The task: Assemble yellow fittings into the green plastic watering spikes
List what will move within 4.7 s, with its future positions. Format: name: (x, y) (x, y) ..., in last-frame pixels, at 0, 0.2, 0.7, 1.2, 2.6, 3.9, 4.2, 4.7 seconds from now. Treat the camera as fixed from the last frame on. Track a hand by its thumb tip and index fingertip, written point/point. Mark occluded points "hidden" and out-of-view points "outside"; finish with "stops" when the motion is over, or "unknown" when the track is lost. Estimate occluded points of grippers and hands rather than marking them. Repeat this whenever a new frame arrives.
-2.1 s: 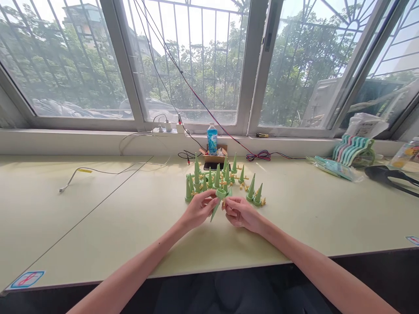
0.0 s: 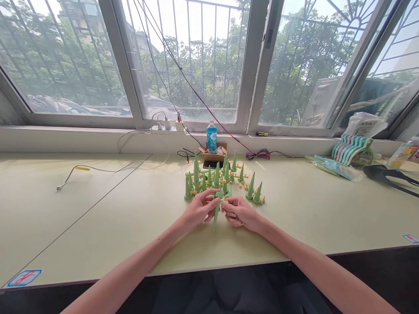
left hand: (222, 199)/(225, 194) (222, 198)/(224, 194) (221, 198)/(223, 197) (222, 196)/(221, 198) (216, 202)/(205, 213) (210, 196)/(200, 204) stops
right hand: (221, 203)/(225, 212) (221, 203)/(225, 212) (220, 202)/(224, 213) (222, 198)/(225, 212) (229, 191)/(230, 209) (229, 193)/(234, 207) (231, 194)/(233, 201) (242, 188)/(237, 186)

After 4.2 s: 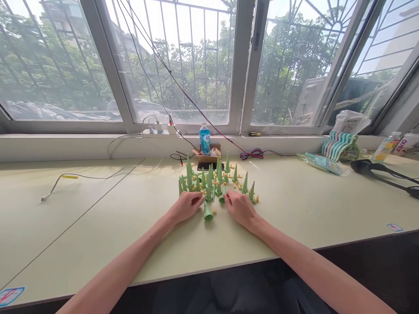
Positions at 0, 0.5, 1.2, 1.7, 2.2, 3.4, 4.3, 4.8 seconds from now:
left hand: (205, 198)/(195, 207) (206, 198)/(195, 207) (206, 200)/(196, 207) (206, 199)/(197, 207) (209, 202)/(211, 203) (209, 200)/(211, 205) (209, 197)/(205, 207) (217, 212)/(212, 212)
right hand: (226, 195)/(228, 202) (237, 189)/(231, 186) (237, 190)/(232, 191) (239, 195)/(230, 194) (215, 200)/(214, 204) (217, 197)/(217, 200) (219, 193)/(221, 198) (219, 192)/(221, 198)

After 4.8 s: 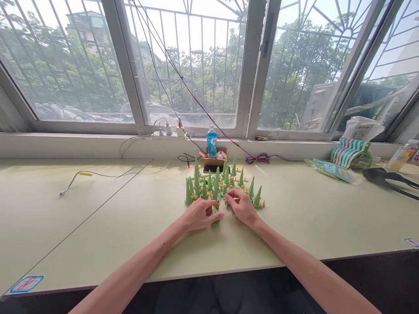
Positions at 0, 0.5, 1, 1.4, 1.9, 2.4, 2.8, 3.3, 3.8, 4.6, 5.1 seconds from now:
green plastic watering spike: (215, 215) (215, 214) (215, 213) (214, 209) (212, 200) stops
small yellow fitting: (221, 216) (221, 216) (222, 216) (220, 209) (218, 201) (217, 201) (219, 202) stops
left hand: (223, 214)/(218, 214) (224, 217)/(216, 216) (222, 221)/(218, 215) (220, 215)/(217, 209) (216, 205)/(217, 196) (216, 205)/(217, 196) (217, 206)/(219, 198) stops
right hand: (225, 194)/(227, 200) (225, 195)/(227, 201) (225, 194)/(227, 200) (225, 195)/(227, 200) (228, 193)/(229, 198) (227, 195)/(228, 199) (224, 198)/(224, 201) (222, 201)/(222, 202) (223, 201)/(222, 202) (224, 198)/(228, 209) (222, 202)/(221, 202)

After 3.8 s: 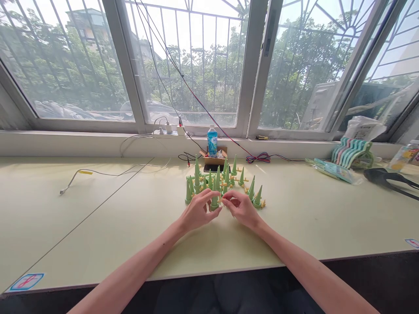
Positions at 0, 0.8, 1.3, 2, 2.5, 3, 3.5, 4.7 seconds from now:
right hand: (223, 200)/(223, 201) (224, 197)/(229, 209) (222, 201)/(222, 201) (224, 197)/(226, 208) (222, 199)/(224, 204) (223, 198)/(224, 204) (222, 200)/(224, 204) (223, 199)/(227, 210)

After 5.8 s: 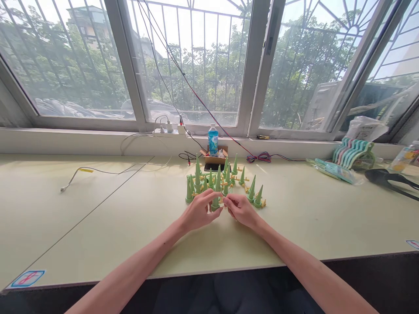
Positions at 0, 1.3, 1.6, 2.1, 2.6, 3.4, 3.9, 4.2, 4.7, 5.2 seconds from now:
right hand: (223, 198)/(228, 209) (224, 198)/(228, 209) (223, 198)/(225, 204) (223, 199)/(225, 203) (224, 198)/(227, 207) (224, 201)/(225, 206) (224, 200)/(226, 207) (225, 200)/(226, 208) (224, 198)/(229, 209) (230, 191)/(228, 198)

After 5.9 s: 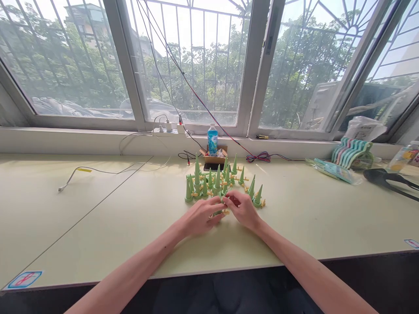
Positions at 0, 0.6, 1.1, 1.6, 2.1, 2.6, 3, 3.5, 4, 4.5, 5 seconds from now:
green plastic watering spike: (217, 212) (213, 204) (209, 195) (205, 191) stops
small yellow fitting: (226, 212) (219, 203) (216, 201) hidden hidden hidden hidden hidden hidden hidden hidden
green plastic watering spike: (258, 197) (258, 197) (258, 197) (258, 197) hidden hidden hidden (258, 192) (242, 202) (231, 212) (227, 209)
left hand: (223, 214)/(230, 211) (213, 203)/(219, 203) (209, 198)/(215, 201) (210, 198)/(216, 196) (217, 207)/(219, 212) (217, 208)/(220, 212) (218, 208)/(220, 213) (218, 208)/(220, 214) (220, 210)/(222, 212) (227, 216)/(225, 213) (226, 215)/(224, 217)
right hand: (224, 198)/(225, 202) (227, 195)/(226, 201) (227, 195)/(227, 202) (225, 197)/(226, 205) (246, 184)/(245, 185) (259, 182)/(259, 179) (260, 181)/(260, 181) (264, 182)/(259, 182) (249, 185)/(244, 185) (234, 196)/(227, 195) (231, 199)/(225, 197)

